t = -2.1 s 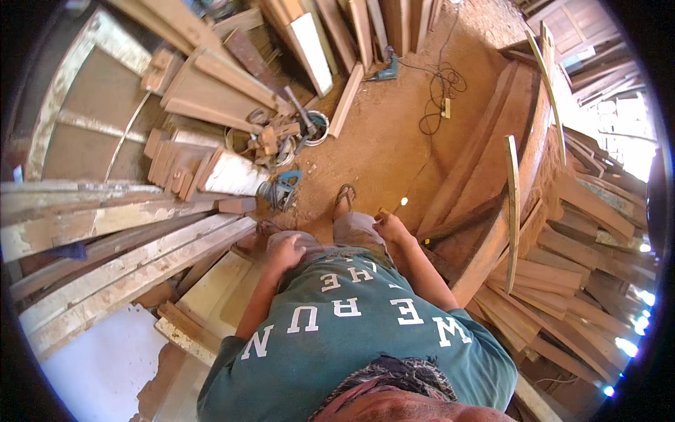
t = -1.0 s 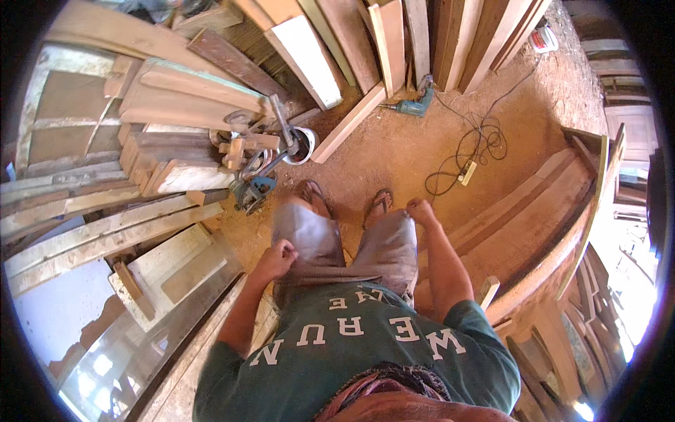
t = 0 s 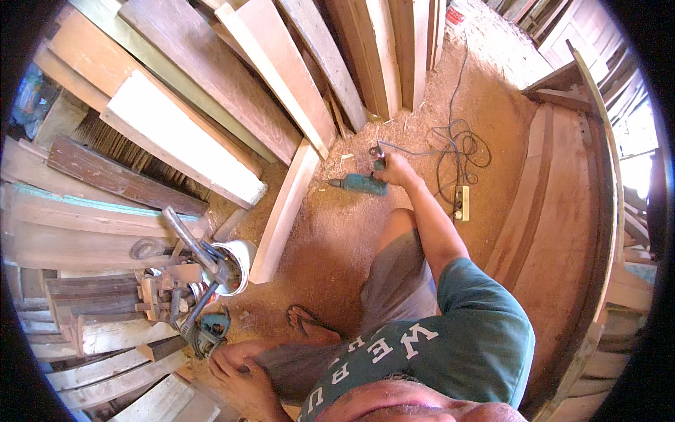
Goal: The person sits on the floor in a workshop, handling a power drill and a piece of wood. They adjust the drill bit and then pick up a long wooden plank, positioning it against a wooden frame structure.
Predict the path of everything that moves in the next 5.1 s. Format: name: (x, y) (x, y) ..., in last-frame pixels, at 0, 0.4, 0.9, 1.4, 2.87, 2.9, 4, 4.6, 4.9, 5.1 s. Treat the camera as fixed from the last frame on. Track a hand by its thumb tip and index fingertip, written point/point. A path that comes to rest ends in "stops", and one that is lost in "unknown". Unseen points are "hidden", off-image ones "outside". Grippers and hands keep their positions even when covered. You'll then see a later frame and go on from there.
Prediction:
teal corded power drill: (365, 183) (336, 203) (262, 352) (279, 351) (283, 358) (282, 358) (278, 366) (274, 367) (281, 357) (278, 356)
thick silver drill bit: (321, 180) (262, 179) (167, 346) (207, 352) (224, 369) (225, 368) (223, 364) (220, 368) (189, 348) (193, 290)
left hand: (243, 361)/(217, 355) (252, 304)/(243, 287) (206, 351)/(215, 338) (235, 355)/(242, 346) (242, 356)/(244, 360) (242, 356)/(245, 360) (243, 359)/(242, 354) (246, 357)/(244, 355) (257, 361)/(250, 353) (196, 346)/(193, 341)
right hand: (376, 174)/(383, 166) (361, 190)/(369, 180) (315, 336)/(312, 323) (308, 344)/(277, 330) (308, 333)/(275, 338) (308, 335)/(275, 339) (239, 367)/(236, 359) (230, 371)/(232, 366) (198, 354)/(198, 348) (200, 294)/(198, 282)

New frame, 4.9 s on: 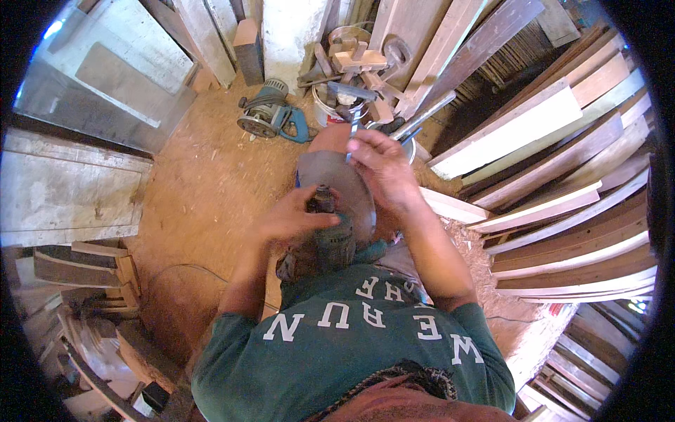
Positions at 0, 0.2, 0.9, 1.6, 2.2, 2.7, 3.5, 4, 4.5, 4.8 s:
thick silver drill bit: (353, 132) (424, 145) (445, 220) (419, 138) hidden hidden hidden hidden hidden hidden
translucent plastic bit case body: hidden hidden hidden (291, 30) (252, 29) (420, 146) (429, 90) (422, 81) (413, 78) (464, 82)
translucent plastic bit case lid: hidden hidden hidden (350, 77) (392, 149) (382, 187) (405, 133) (399, 124) (399, 122) (437, 100)
left hand: (331, 216)/(330, 202) (295, 115)/(293, 108) (323, 100)/(320, 88) (282, 28)/(285, 30) outside (425, 127)/(438, 148) (426, 78)/(420, 71) (425, 87)/(415, 71) (412, 75)/(413, 66) (457, 114)/(456, 85)
right hand: (350, 146)/(350, 142) (427, 157)/(429, 150) (442, 233)/(450, 228) (419, 153)/(417, 144) (434, 187)/(433, 172) (463, 142)/(452, 129) (463, 133)/(452, 122) (457, 136)/(442, 123) (468, 141)/(444, 125) (465, 131)/(450, 118)

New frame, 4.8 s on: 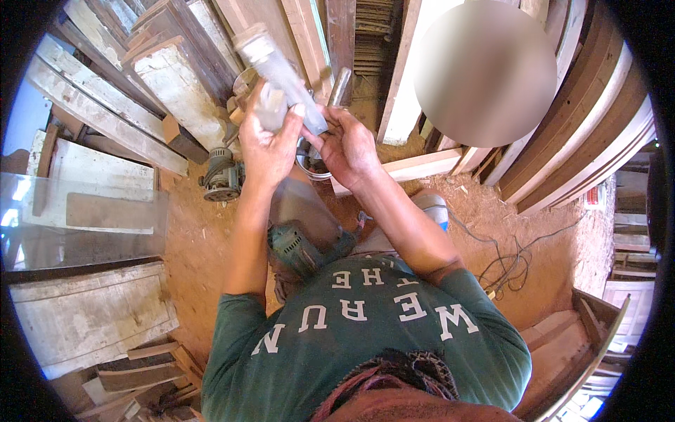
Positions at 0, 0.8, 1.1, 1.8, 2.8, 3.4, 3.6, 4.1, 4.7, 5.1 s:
thick silver drill bit: hidden hidden hidden hidden (311, 67) (288, 64) (282, 67) (304, 62) (296, 66) (329, 54)
translucent plastic bit case body: (283, 76) (264, 99) (265, 110) (264, 109) (272, 116) (273, 115) (275, 112) (277, 107) (271, 103) (268, 105)
translucent plastic bit case lid: (271, 109) (279, 136) (288, 143) (285, 140) (293, 145) (300, 150) (300, 147) (302, 145) (298, 143) (296, 142)
left hand: (295, 105)/(281, 83) (258, 102)/(257, 89) (260, 111)/(262, 105) (258, 111)/(259, 105) (268, 116)/(271, 110) (269, 114)/(275, 107) (270, 111)/(278, 103) (272, 108)/(279, 99) (264, 106)/(276, 94) (263, 104)/(270, 98)
right hand: (336, 106)/(315, 105) (345, 111)/(322, 109) (355, 102)/(333, 96) (340, 101)/(330, 91) (331, 112)/(304, 86) (313, 111)/(277, 86) (310, 111)/(270, 91) (319, 106)/(288, 82) (306, 112)/(282, 91) (362, 89)/(347, 74)

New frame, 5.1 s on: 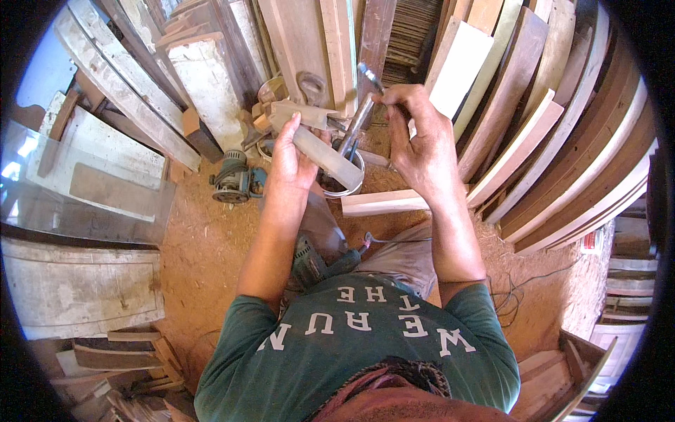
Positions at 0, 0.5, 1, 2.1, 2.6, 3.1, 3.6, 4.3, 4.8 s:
thick silver drill bit: (371, 79) (342, 116) hidden hidden hidden hidden hidden hidden hidden
translucent plastic bit case body: (301, 115) (302, 114) (297, 119) (322, 131) (333, 132) (322, 131) (312, 121) (313, 98) (310, 120)
translucent plastic bit case lid: (322, 155) (323, 151) (323, 154) (333, 160) (339, 172) (332, 174) (327, 169) (316, 146) (324, 160)
thin dark drill bit: hidden hidden (346, 131) (368, 87) (352, 104) (376, 152) (394, 140) (372, 179) (374, 173)
left hand: (296, 114)/(303, 109) (297, 114)/(300, 108) (292, 118)/(298, 114) (312, 128)/(320, 126) (319, 135)/(325, 131) (311, 133)/(318, 126) (305, 126)/(314, 115) (322, 109)/(310, 98) (315, 120)/(310, 111)
right hand: (396, 117)/(386, 101) (367, 142)/(368, 129) (362, 132)/(365, 122) (395, 103)/(391, 99) (374, 124)/(368, 114) (397, 155)/(392, 148) (431, 143)/(431, 137) (383, 144)/(372, 141) (392, 146)/(381, 142)

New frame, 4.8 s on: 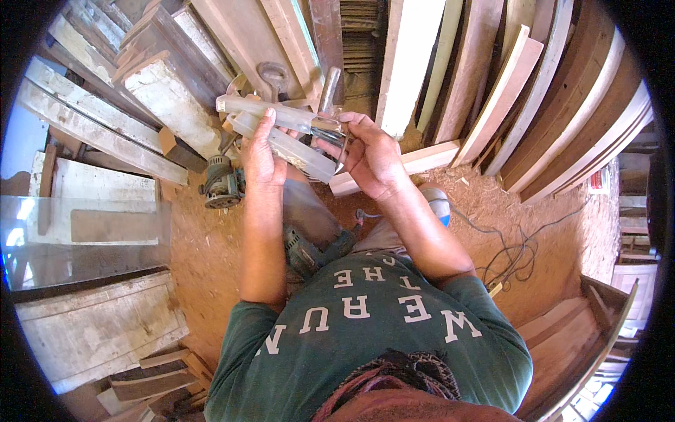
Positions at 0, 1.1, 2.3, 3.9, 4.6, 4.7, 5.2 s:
translucent plastic bit case lid: (291, 149) (301, 148) (301, 141) (300, 138) (304, 139) stops
thin dark drill bit: (343, 151) (356, 131) (352, 101) (327, 99) hidden hidden hidden
left hand: (269, 111)/(266, 102) (274, 113)/(279, 109) (270, 106)/(274, 104) (268, 105)/(273, 102) (271, 104)/(277, 102) stops
right hand: (356, 118)/(342, 117) (380, 113)/(370, 112) (377, 105)/(389, 97) (358, 101)/(369, 101) (347, 116)/(340, 104) (352, 116)/(344, 101) (349, 118)/(341, 105)

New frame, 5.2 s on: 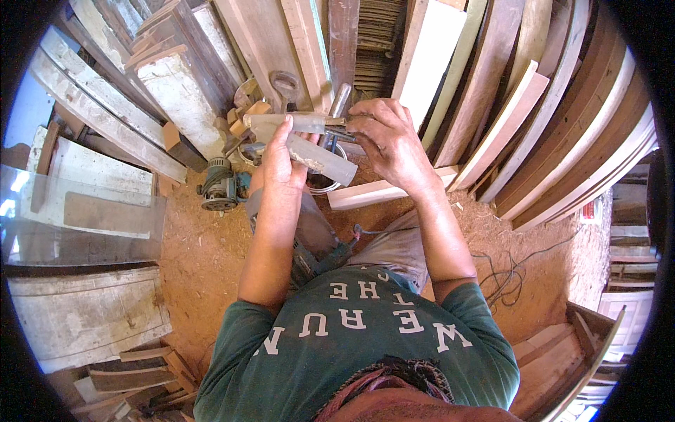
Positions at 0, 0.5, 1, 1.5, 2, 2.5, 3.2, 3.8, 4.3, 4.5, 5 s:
translucent plastic bit case body: (288, 123) (291, 126) (311, 127) (257, 151) (259, 167) (278, 184) (287, 182) (265, 164) (270, 206) (295, 217) (297, 212)
translucent plastic bit case lid: (314, 157) (315, 160) (321, 161) (269, 190) (272, 210) (290, 224) (298, 220) (328, 209) (397, 186) (382, 193) (385, 199)
black twist drill bit: (341, 132) (341, 127) (378, 110) (378, 145) (377, 172) (377, 192) (357, 186) (369, 177) (379, 168) (367, 180) (368, 185)
left hand: (289, 118)/(292, 116) (291, 119)/(296, 119) (300, 129)/(306, 126) (241, 148)/(248, 143) (246, 167)/(256, 158) (266, 182)/(274, 174) (275, 182)/(281, 177) (257, 168)/(269, 165) (264, 209)/(267, 198) (297, 220)/(299, 211) (304, 217)/(302, 210)
right hand: (361, 138)/(355, 125) (365, 133)/(365, 121) (399, 134)/(401, 130) (398, 144)/(395, 141) (382, 178)/(379, 178) (381, 208)/(376, 203) (354, 210)/(351, 206) (362, 225)/(360, 205) (388, 204)/(391, 187) (382, 203)/(382, 190) (382, 208)/(382, 197)

